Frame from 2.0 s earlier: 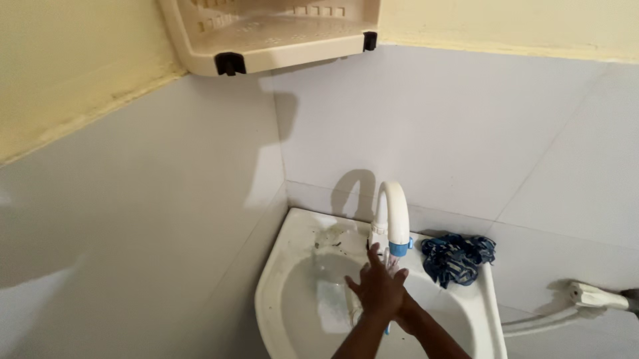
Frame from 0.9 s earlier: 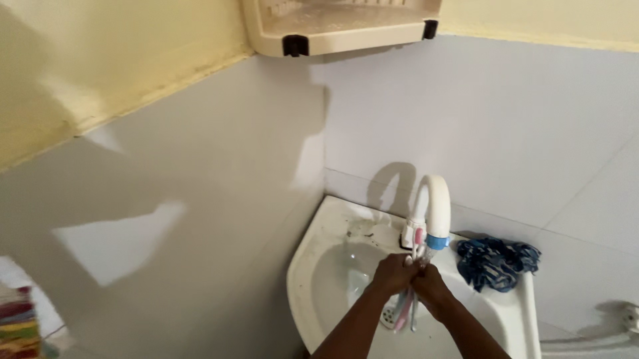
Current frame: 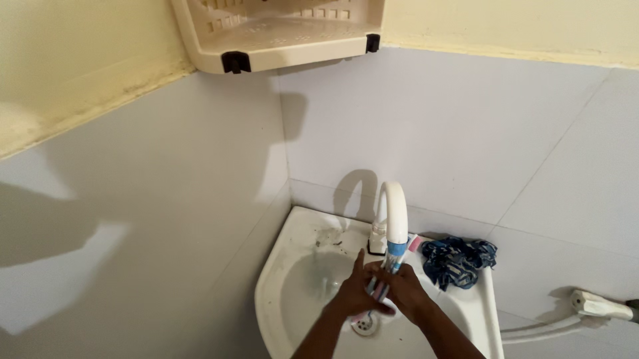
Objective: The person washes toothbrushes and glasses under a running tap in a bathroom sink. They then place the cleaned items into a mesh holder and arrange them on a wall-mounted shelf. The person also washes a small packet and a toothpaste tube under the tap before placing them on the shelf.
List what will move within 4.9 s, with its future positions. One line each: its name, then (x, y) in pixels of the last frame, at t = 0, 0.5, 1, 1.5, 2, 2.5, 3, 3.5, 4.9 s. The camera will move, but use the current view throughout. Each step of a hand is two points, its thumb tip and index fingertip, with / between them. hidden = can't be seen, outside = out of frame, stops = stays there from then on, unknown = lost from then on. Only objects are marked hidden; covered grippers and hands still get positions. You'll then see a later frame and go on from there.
bunch of toothbrushes: (390, 274) (374, 289) (376, 288) (373, 284) (375, 274) (374, 283) (373, 291) (383, 284) (379, 287)
blue tap handle: (400, 246) (400, 246) (400, 246) (400, 246) (400, 246) (403, 239) (406, 232) (408, 225) (415, 234)
left hand: (391, 311)/(355, 251) (386, 303)/(386, 299) (390, 297)/(389, 290) (388, 291)/(379, 287) (389, 291)/(378, 279) (384, 297)/(389, 300) (380, 301)/(386, 302) (392, 299)/(397, 293) (385, 296)/(374, 299)
right hand: (376, 268)/(368, 273) (399, 260)/(402, 254) (399, 262)/(398, 255) (376, 274)/(382, 265) (377, 281)/(384, 281) (404, 260)/(405, 245) (405, 261)/(401, 248) (402, 228)/(411, 227) (385, 268)/(378, 275)

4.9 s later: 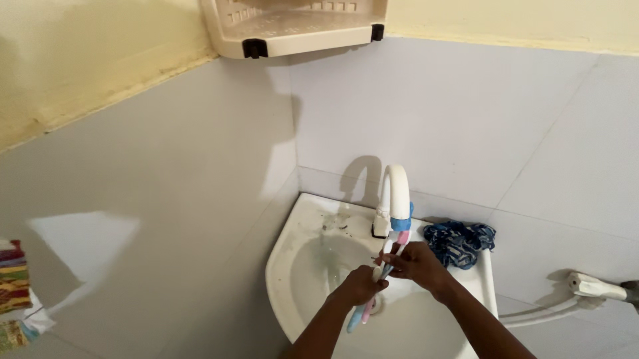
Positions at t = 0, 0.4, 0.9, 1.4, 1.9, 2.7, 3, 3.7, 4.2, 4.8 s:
bunch of toothbrushes: (381, 274) (386, 279) (396, 279) (573, 351) hidden hidden hidden hidden hidden hidden
left hand: (387, 284)/(376, 287) (387, 261)/(384, 250) (399, 270)/(404, 243) outside outside unknown
right hand: (386, 255)/(380, 261) (391, 269)/(391, 272) (400, 272)/(399, 265) (574, 336)/(570, 342) unknown

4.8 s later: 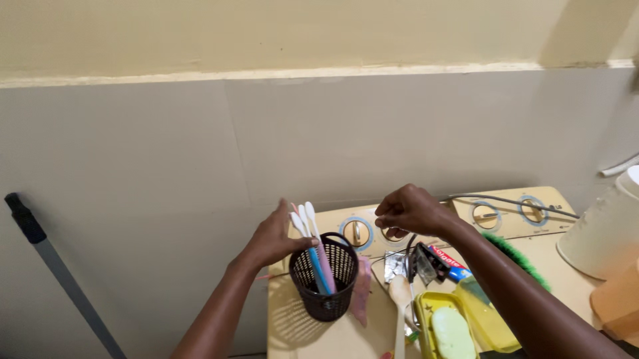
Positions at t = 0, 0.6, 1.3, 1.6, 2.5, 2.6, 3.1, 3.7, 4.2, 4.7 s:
U-shaped metal tongue cleaner: (410, 255) (410, 255) (404, 232) (409, 220) (415, 220) (413, 216) (415, 198) (284, 216) outside hidden
U-shaped metal tongue cleaner: (411, 311) (411, 311) (411, 311) (411, 311) (411, 311) (415, 294) (445, 248) (276, 299) hidden hidden
white plastic spoon: (400, 317) (400, 317) (400, 317) (400, 317) (363, 342) (365, 342) (365, 342) (365, 342) hidden hidden
left hand: (318, 244)/(284, 201) (342, 226)/(316, 184) (396, 261)/(388, 246) (384, 254)/(386, 226) (370, 255)/(363, 253) (379, 251)/(368, 250) (397, 180)/(412, 189) (250, 198)/(276, 235) outside unknown
right hand: (380, 219)/(381, 216) (363, 216)/(360, 208) (415, 226)/(414, 222) (427, 214)/(422, 213) (438, 218)/(434, 217) (438, 214)/(433, 214) (422, 199)/(418, 196) (293, 223)/(291, 223) outside unknown

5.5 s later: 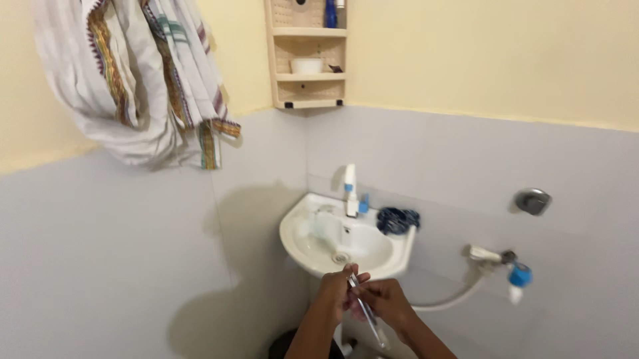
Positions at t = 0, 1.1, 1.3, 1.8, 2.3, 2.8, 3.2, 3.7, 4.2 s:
U-shaped metal tongue cleaner: (366, 309) (319, 225) (324, 224) (336, 230) (339, 231) (348, 236) (346, 226) (357, 229) (345, 228)
U-shaped metal tongue cleaner: (355, 289) (317, 229) (320, 228) (330, 232) (329, 232) (345, 233) (340, 230) (334, 227) (335, 218)
blue tap handle: (364, 203) (342, 200) (347, 204) (337, 190) (324, 172) stops
left hand: (345, 268)/(358, 274) (332, 211)/(336, 214) (336, 208)/(340, 215) (351, 216)/(351, 223) (345, 227)/(344, 227) (344, 230)/(341, 238) (342, 216)/(333, 224) (346, 212)/(339, 231) (338, 207)/(335, 226)
right hand: (361, 296)/(353, 304) (349, 206)/(356, 200) (356, 209)/(359, 204) (354, 217)/(355, 210) (349, 218)/(345, 224) (341, 218)/(344, 226) (337, 220)/(335, 225) (346, 219)/(346, 221) (343, 219)/(340, 220)

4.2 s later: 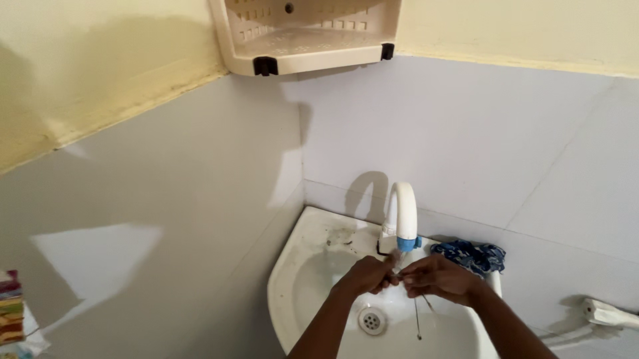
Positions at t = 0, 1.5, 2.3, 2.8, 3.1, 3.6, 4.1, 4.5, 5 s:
U-shaped metal tongue cleaner: (415, 297) (412, 285) (423, 290) (422, 286) (428, 296) (449, 315) (455, 318) (445, 289) (471, 315)
U-shaped metal tongue cleaner: (392, 274) hidden (377, 292) (403, 276) (411, 285) (425, 287) (396, 297) (408, 305) (452, 307)
blue tap handle: (418, 241) (418, 241) hidden hidden (424, 234) (462, 266) stops
left hand: (398, 252)/(391, 286) (410, 269)/(406, 282) (404, 295)/(407, 289) (410, 291)/(399, 283) (411, 294)/(413, 288) (425, 300)/(423, 294) (431, 296)/(433, 291) (429, 305)/(426, 302) (457, 334)/(447, 328)
right hand: (409, 277)/(401, 276) (400, 293)/(411, 305) (422, 278)/(425, 277) (409, 248)/(414, 238) (423, 240)/(426, 232) (445, 310)/(439, 301) (446, 298)/(443, 299) (452, 294)/(448, 292) (477, 322)/(475, 322)

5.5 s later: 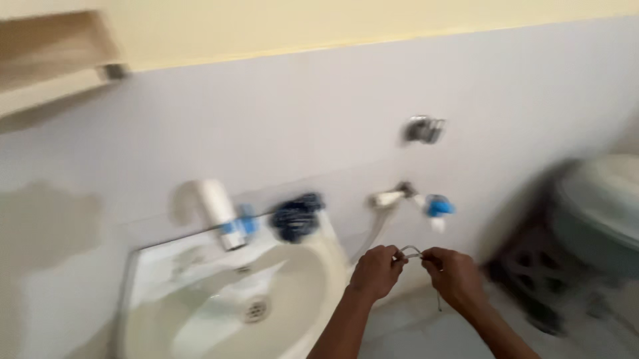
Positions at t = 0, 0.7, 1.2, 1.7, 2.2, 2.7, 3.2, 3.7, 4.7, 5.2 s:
U-shaped metal tongue cleaner: (427, 261) outside outside hidden hidden hidden hidden hidden hidden hidden
U-shaped metal tongue cleaner: (403, 254) outside outside hidden hidden hidden hidden hidden hidden hidden
left hand: (403, 263)/(398, 263) outside outside unknown
right hand: (425, 262)/(426, 255) outside outside unknown

